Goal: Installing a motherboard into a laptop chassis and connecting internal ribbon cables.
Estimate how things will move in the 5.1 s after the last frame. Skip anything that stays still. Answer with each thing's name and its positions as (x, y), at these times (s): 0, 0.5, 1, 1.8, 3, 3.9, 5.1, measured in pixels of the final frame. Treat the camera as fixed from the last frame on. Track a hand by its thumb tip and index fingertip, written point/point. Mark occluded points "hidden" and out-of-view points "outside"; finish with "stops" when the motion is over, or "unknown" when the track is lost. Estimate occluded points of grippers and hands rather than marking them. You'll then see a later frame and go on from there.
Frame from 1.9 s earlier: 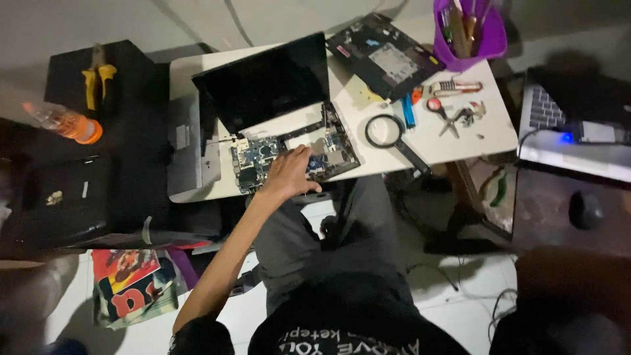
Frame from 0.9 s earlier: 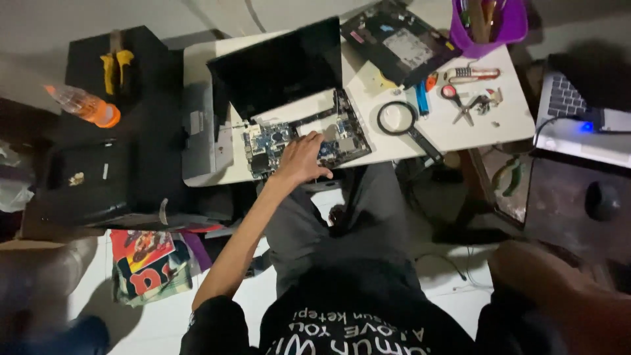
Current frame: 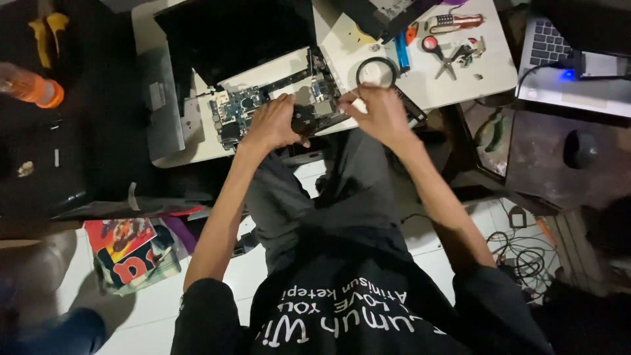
blue laptop motherboard with fan: (260, 107) (259, 106) (261, 104) (257, 107) (261, 106) (268, 106) (280, 108)
small thin screwdriver: hidden (347, 110) (340, 106) (349, 96) (343, 112) (350, 97) (347, 103)
left hand: (302, 143)/(294, 106) (306, 124)/(298, 106) (309, 114)/(302, 100) (313, 111)/(303, 99) (310, 121)/(306, 105) (322, 101)/(318, 102) (320, 101)/(317, 102)
right hand: (345, 107)/(348, 102) (337, 115)/(338, 106) (336, 113)/(340, 99) (333, 108)/(342, 94) (333, 111)/(338, 114) (337, 101)/(338, 97) (340, 108)/(344, 103)

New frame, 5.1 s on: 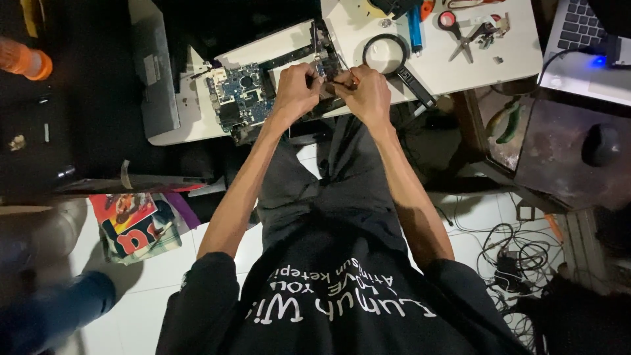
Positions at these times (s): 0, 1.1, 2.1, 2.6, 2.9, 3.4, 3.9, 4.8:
right hand: (337, 90)/(341, 85) (350, 78)/(343, 64) (341, 90)/(338, 97) (337, 109)/(334, 98) (338, 107)/(334, 103) (347, 92)/(338, 85) (345, 87)/(339, 82) (347, 78)/(340, 81)

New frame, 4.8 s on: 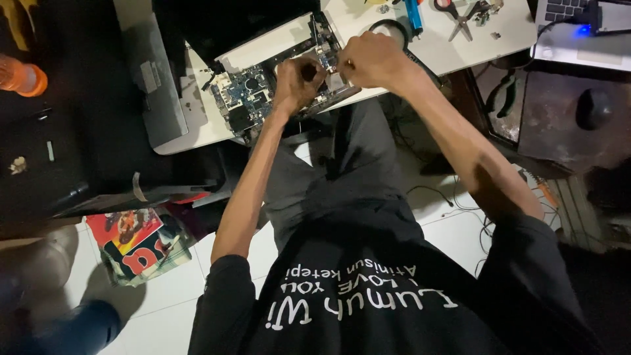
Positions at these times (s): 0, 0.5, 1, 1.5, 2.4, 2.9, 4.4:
blue laptop motherboard with fan: (270, 87) (270, 86) (269, 88) (269, 87) (269, 92) (272, 93) (281, 107)
left hand: (320, 75)/(323, 74) (318, 79)/(323, 77) (318, 76)/(322, 75) (320, 75)/(323, 75) (315, 78)/(321, 75) (314, 77)/(319, 76) (321, 143)/(323, 135)
right hand: (355, 68)/(347, 71) (357, 70)/(346, 68) (353, 65)/(345, 68) (350, 50)/(343, 56) (348, 50)/(342, 58) (351, 54)/(340, 59) (336, 86)/(351, 85)

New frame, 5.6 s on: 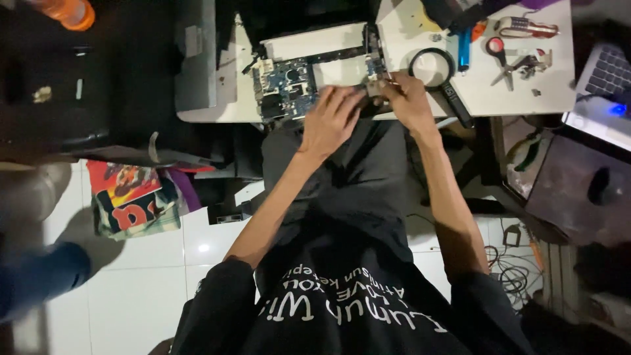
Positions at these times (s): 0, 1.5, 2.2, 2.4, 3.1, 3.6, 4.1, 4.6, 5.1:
blue laptop motherboard with fan: (312, 89) (309, 85) (308, 84) (309, 85) (309, 81) (306, 82) (306, 74) (318, 63) (252, 56)
black laptop chassis with screen: (312, 32) (312, 32) (312, 32) (312, 32) (312, 32) (315, 29) (319, 33) (336, 47) (319, 47)
small thin screwdriver: (390, 81) (367, 32) (355, 23) (362, 34) (359, 21) (388, 76) (390, 83) (391, 87) (389, 89)
left hand: (360, 103)/(361, 91) (362, 68)/(359, 66) (363, 64)/(364, 60) (363, 64)/(364, 66) (364, 66)/(359, 72) (364, 59)/(356, 71) (359, 101)/(356, 54) (339, 86)/(350, 37) (257, 64)/(254, 32)
right hand: (381, 82)/(379, 77) (360, 55)/(371, 53) (368, 48)/(369, 39) (363, 51)/(375, 45) (359, 41)/(365, 41) (387, 87)/(383, 74) (389, 96)/(392, 80) (385, 96)/(388, 84) (382, 101)/(391, 88)

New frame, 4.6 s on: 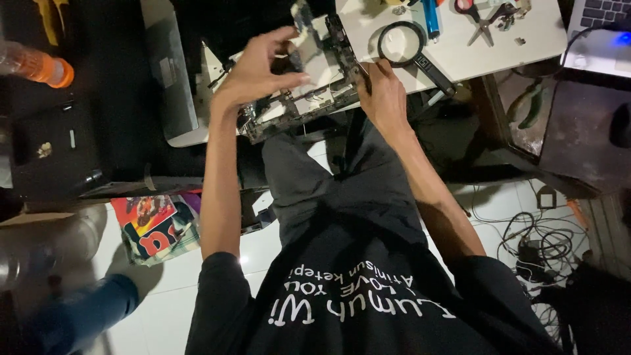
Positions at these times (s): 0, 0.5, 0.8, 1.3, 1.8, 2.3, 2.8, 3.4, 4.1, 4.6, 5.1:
blue laptop motherboard with fan: (279, 65) (206, 74) (166, 95) (145, 103) (147, 117) (158, 129) (203, 130) (250, 132) (299, 139) (302, 130) (300, 130)
black laptop chassis with screen: (296, 44) (280, 49) (277, 48) (278, 49) (279, 37) (263, 23) outside (253, 17) hidden hidden hidden
small thin screwdriver: (364, 71) (364, 73) (365, 75) (367, 72) (372, 58) (365, 23) (359, 67) (352, 114) (379, 120) (381, 121) (348, 156)
left hand: (305, 83)/(305, 31) (211, 81)/(201, 52) (152, 100)/(124, 51) (108, 102)/(96, 66) (108, 112)/(88, 77) (130, 141)/(111, 100) (180, 136)/(170, 94) (199, 125)/(196, 93) (282, 149)/(285, 155) (287, 143)/(298, 148) (350, 163)/(346, 159)
right hand: (360, 81)/(361, 68) (359, 87)/(366, 72) (359, 85)/(365, 71) (361, 83)/(369, 76) (352, 61)/(359, 62) (346, 26)/(351, 33) outside (347, 88)/(343, 101) (350, 121)/(357, 129) (359, 124)/(369, 106) (352, 165)/(343, 158)

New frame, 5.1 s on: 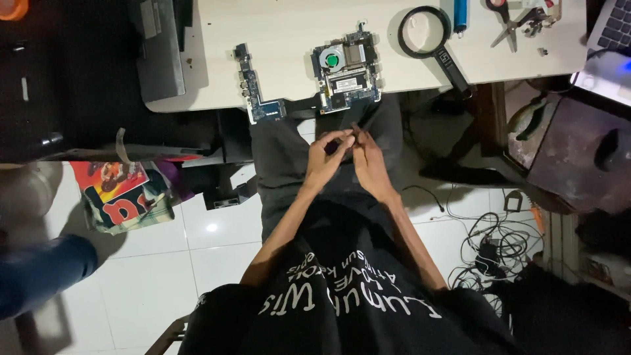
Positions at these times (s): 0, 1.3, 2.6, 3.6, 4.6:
blue laptop motherboard with fan: (309, 97) (302, 91) (301, 94) (303, 69) (298, 66)
small thin screwdriver: (356, 132) (378, 98) (376, 105) (383, 88) (376, 83)
left hand: (354, 140)/(349, 135) (236, 101)/(228, 97) (239, 104)/(245, 106) outside (266, 38)/(271, 30)
right hand: (359, 142)/(349, 134) (366, 92)/(367, 117) (368, 97)/(367, 101) (369, 80)/(367, 83) (359, 82)/(372, 74)

